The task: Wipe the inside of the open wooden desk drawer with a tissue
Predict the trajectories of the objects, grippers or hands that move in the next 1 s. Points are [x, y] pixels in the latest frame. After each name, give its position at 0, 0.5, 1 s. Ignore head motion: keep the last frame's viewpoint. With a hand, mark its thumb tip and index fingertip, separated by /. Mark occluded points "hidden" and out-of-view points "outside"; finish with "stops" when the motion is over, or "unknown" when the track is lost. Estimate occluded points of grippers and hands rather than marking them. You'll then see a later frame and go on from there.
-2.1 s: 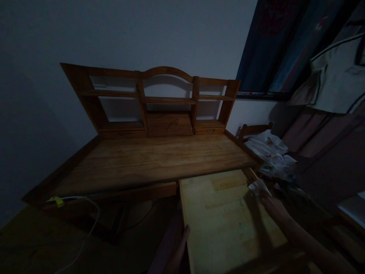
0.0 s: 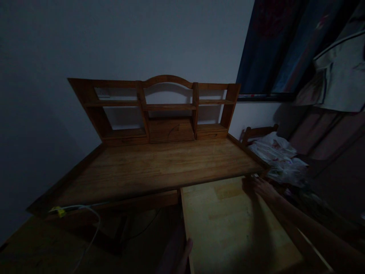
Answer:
left hand: [194, 242]/[193, 232] [193, 237]/[193, 225] [195, 239]/[195, 230]

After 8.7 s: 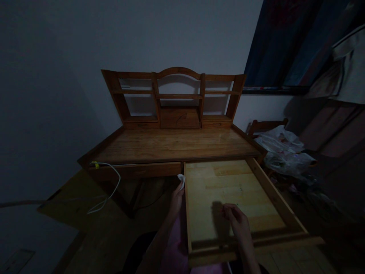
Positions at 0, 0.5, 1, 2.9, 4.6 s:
white tissue: hidden [182, 185] [181, 174] [180, 213] [176, 183]
right hand: [227, 206]/[224, 210] [225, 207]/[222, 211] [222, 209]/[220, 213] [219, 211]/[217, 212] [219, 211]/[218, 213]

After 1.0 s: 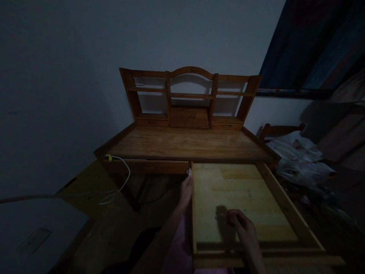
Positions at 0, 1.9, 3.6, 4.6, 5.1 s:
white tissue: [189, 174] [187, 212] [184, 182] [188, 228] [188, 175]
left hand: [192, 176]/[195, 177] [190, 220]/[196, 230] [188, 185]/[192, 187] [196, 258]/[193, 249] [192, 179]/[196, 179]

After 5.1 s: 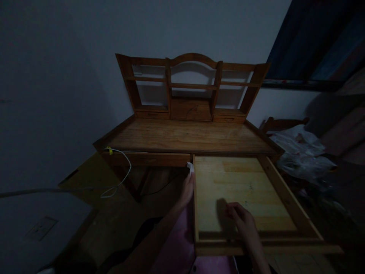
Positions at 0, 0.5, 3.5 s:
white tissue: [190, 167] [191, 181] [188, 205]
left hand: [195, 172]/[198, 172] [193, 191]/[197, 189] [191, 210]/[198, 216]

